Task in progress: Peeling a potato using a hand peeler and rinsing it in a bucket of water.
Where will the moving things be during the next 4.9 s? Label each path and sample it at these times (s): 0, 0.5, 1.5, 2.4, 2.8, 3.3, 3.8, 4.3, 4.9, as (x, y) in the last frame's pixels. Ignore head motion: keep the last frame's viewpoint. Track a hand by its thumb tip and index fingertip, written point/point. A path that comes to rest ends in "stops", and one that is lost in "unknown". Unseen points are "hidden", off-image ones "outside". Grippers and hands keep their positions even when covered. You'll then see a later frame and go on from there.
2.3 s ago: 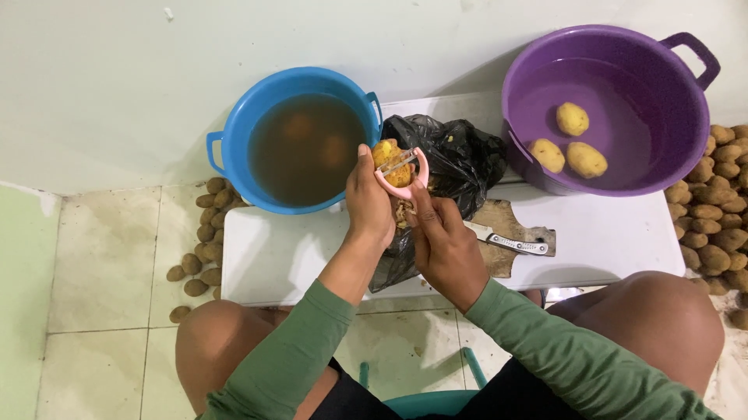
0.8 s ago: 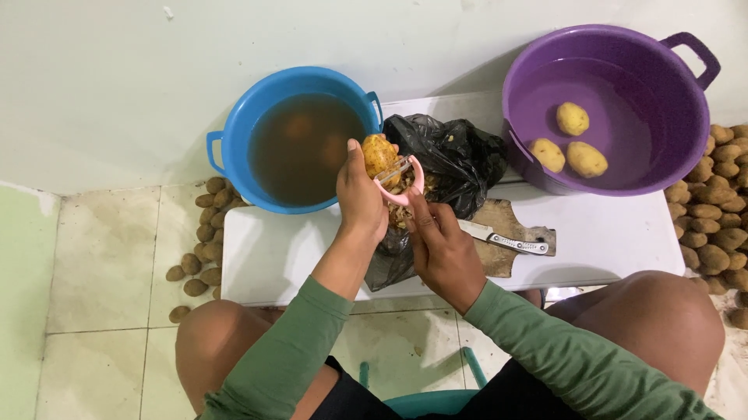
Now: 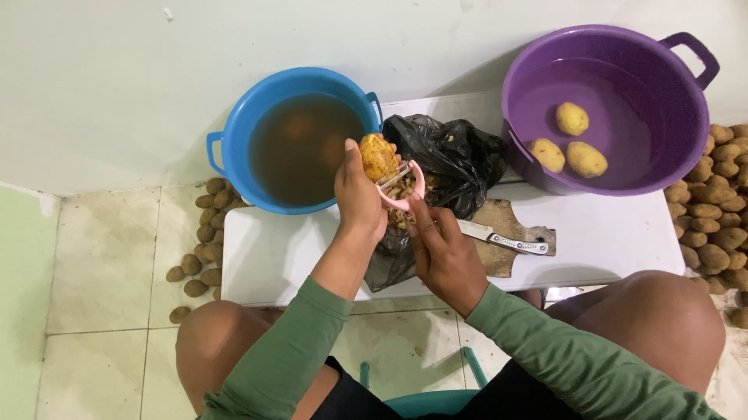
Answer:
partly peeled potato: (378, 157) (346, 141) (395, 168) (396, 178) (394, 170) (376, 159) (371, 155) (348, 145) (363, 154)
pink hand peeler: (407, 198) (405, 213) (435, 164) (416, 180) (417, 179) (410, 190) (407, 192) (421, 189) (450, 159)
left hand: (347, 141)/(381, 138) (307, 127)/(343, 118) (373, 147)/(396, 140) (373, 149)/(402, 149) (372, 143)/(402, 142) (348, 137)/(382, 132) (336, 133)/(371, 128) (311, 121)/(347, 117) (329, 131)/(364, 128)
right hand: (414, 228)/(410, 193) (416, 242)/(408, 209) (445, 190)/(442, 159) (430, 208)/(425, 171) (431, 208)/(425, 173) (423, 218)/(417, 182) (418, 221)/(413, 185) (449, 211)/(424, 186) (454, 178)/(464, 156)

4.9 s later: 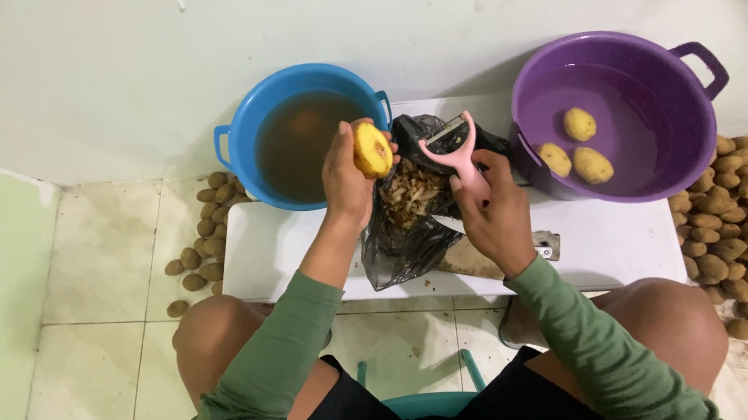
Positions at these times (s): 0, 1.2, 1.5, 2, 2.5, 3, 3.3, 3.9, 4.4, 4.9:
partly peeled potato: (372, 149) (398, 161) (392, 156) (378, 151) (370, 147) (392, 156) (395, 158) (394, 157) (389, 148) (368, 147)
pink hand peeler: (458, 157) (424, 178) (418, 180) (412, 191) (433, 180) (430, 173) (427, 177) (424, 179) (421, 183) (443, 176)
left hand: (339, 126)/(373, 124) (371, 136)/(401, 133) (361, 135)/(397, 131) (346, 131)/(380, 127) (338, 122)/(372, 118) (361, 131)/(394, 128) (363, 135)/(395, 130) (364, 135)/(396, 129) (362, 129)/(389, 122) (363, 124)/(369, 117)
right hand: (462, 177)/(472, 156) (436, 208)/(431, 173) (432, 212)/(425, 175) (426, 220)/(420, 186) (443, 204)/(443, 168) (446, 191)/(446, 152) (443, 197)/(438, 168) (440, 204)/(437, 171) (440, 207)/(435, 173) (454, 205)/(458, 161)

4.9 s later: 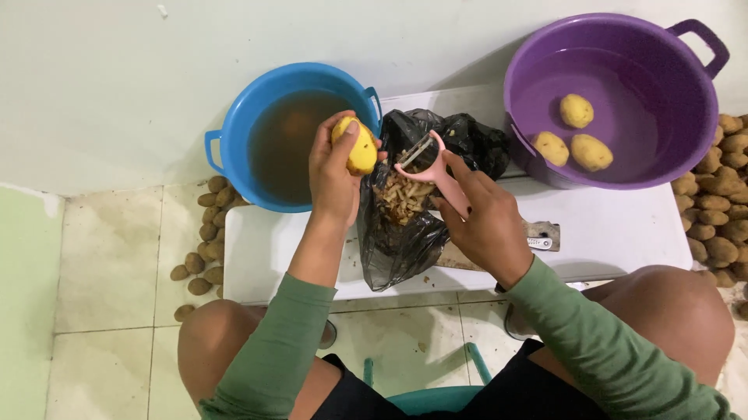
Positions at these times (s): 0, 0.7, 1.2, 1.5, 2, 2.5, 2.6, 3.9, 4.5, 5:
partly peeled potato: (356, 146) (398, 168) (398, 165) (396, 163) (386, 153) (368, 145) (372, 146) (381, 152) (370, 151) (352, 141)
pink hand peeler: (434, 171) (427, 168) (420, 170) (417, 174) (412, 179) (409, 188) (413, 182) (409, 179) (404, 186) (410, 184)
left hand: (349, 123)/(356, 116) (376, 143)/(405, 138) (372, 145)/(398, 141) (366, 141)/(397, 137) (358, 138)/(389, 133) (338, 129)/(371, 125) (345, 130)/(372, 125) (355, 135)/(384, 129) (340, 133)/(372, 141) (316, 124)/(348, 120)
right hand: (447, 200)/(448, 156) (443, 192)/(438, 157) (434, 201)/(428, 164) (430, 206)/(425, 166) (425, 210)/(419, 173) (421, 219)/(415, 183) (426, 214)/(420, 179) (424, 214)/(413, 178) (417, 220)/(407, 184) (422, 217)/(414, 185)

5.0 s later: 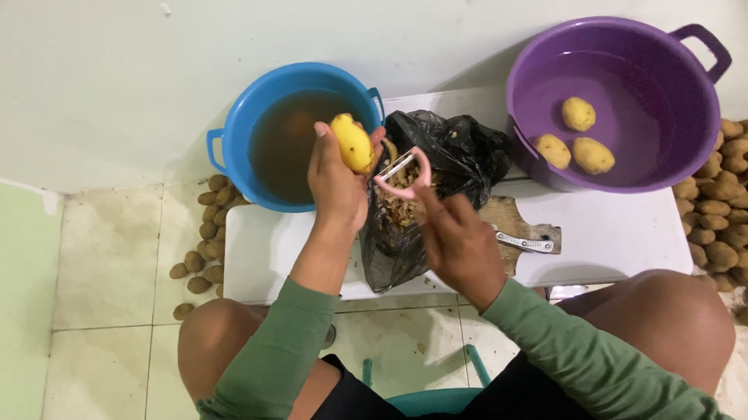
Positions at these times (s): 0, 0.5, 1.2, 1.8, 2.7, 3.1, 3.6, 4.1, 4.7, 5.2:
partly peeled potato: (352, 142) (368, 157) (380, 161) (392, 166) (388, 164) (381, 162) (377, 160) (373, 158) (371, 156) (370, 151)
pink hand peeler: (410, 186) (431, 173) (432, 165) (418, 166) (404, 183) (402, 186) (400, 189) (398, 191) (397, 192) (402, 188)
left hand: (317, 125)/(348, 121) (394, 150)/(381, 141) (357, 135)/(388, 136) (376, 145)/(401, 133) (352, 140)/(398, 151) (347, 139)/(388, 144) (340, 138)/(382, 142) (336, 135)/(378, 138) (334, 131)/(377, 133) (329, 128)/(375, 133)
right hand: (423, 219)/(415, 187) (456, 191)/(444, 177) (450, 187)/(439, 157) (436, 194)/(431, 156) (419, 221)/(413, 180) (417, 225)/(413, 183) (414, 228)/(408, 186) (412, 230)/(407, 187) (411, 233)/(406, 191) (419, 224)/(413, 185)

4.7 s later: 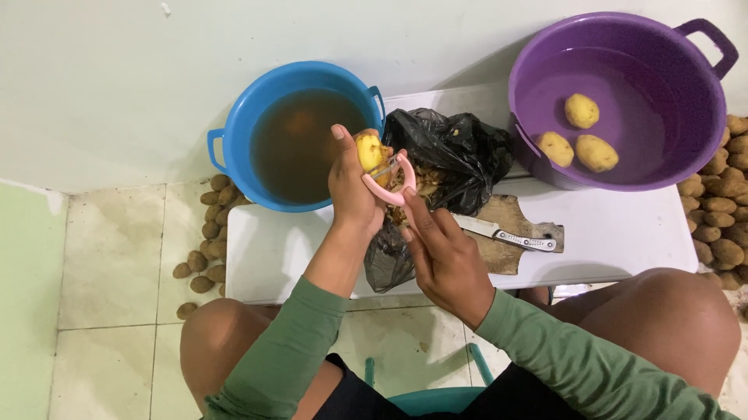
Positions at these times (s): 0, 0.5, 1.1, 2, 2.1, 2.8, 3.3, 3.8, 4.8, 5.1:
partly peeled potato: (372, 154) (370, 148) (377, 149) (366, 146) (366, 148) (321, 133) (361, 146) (381, 164) (365, 154) (363, 151)
pink hand peeler: (397, 190) (402, 185) (402, 185) (400, 188) (399, 188) (392, 201) (430, 158) (413, 172) (401, 192) (403, 189)
left hand: (335, 128)/(378, 131) (329, 125)/(375, 131) (353, 125)/(383, 132) (336, 122)/(368, 123) (335, 122)/(367, 124) (274, 111)/(308, 104) (336, 122)/(362, 119) (354, 137)/(395, 132) (338, 134)/(376, 130) (335, 134)/(370, 127)
right hand: (411, 231)/(406, 189) (419, 222)/(413, 183) (418, 222)/(412, 181) (416, 222)/(408, 184) (415, 222)/(408, 184) (413, 238)/(404, 203) (449, 188)/(439, 154) (433, 207)/(426, 170) (421, 228)/(409, 193) (423, 224)/(411, 188)

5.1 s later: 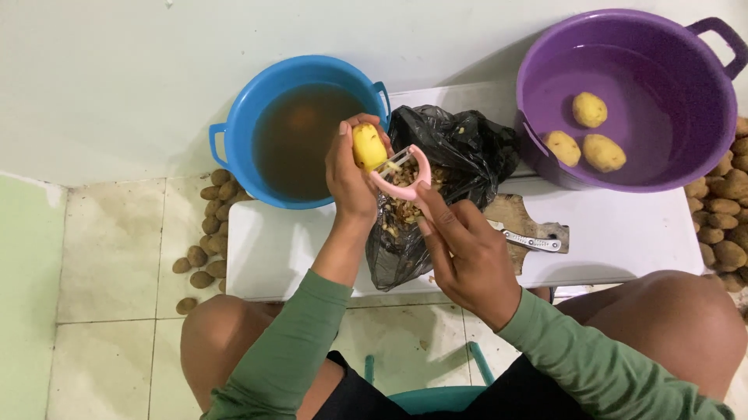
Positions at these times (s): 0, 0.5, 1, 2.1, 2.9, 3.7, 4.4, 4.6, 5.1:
partly peeled potato: (368, 147) (374, 144) (367, 145) (349, 140) (377, 147) (394, 156) (383, 147) (382, 147) (331, 125)
pink hand peeler: (409, 187) (409, 181) (406, 185) (417, 174) (438, 155) (416, 168) (410, 176) (410, 177) (405, 182)
left hand: (340, 130)/(377, 123) (341, 126)/(381, 118) (331, 131)/(368, 123) (334, 112)/(341, 115) (347, 121)/(384, 116) (368, 130)/(400, 128) (353, 124)/(385, 118) (349, 124)/(381, 115) (285, 101)/(324, 88)
right hand: (429, 223)/(418, 186) (430, 219)/(420, 182) (423, 224)/(414, 186) (436, 209)/(423, 172) (460, 186)/(449, 153) (430, 211)/(426, 168) (423, 220)/(421, 177) (422, 221)/(420, 177) (421, 224)/(415, 186)

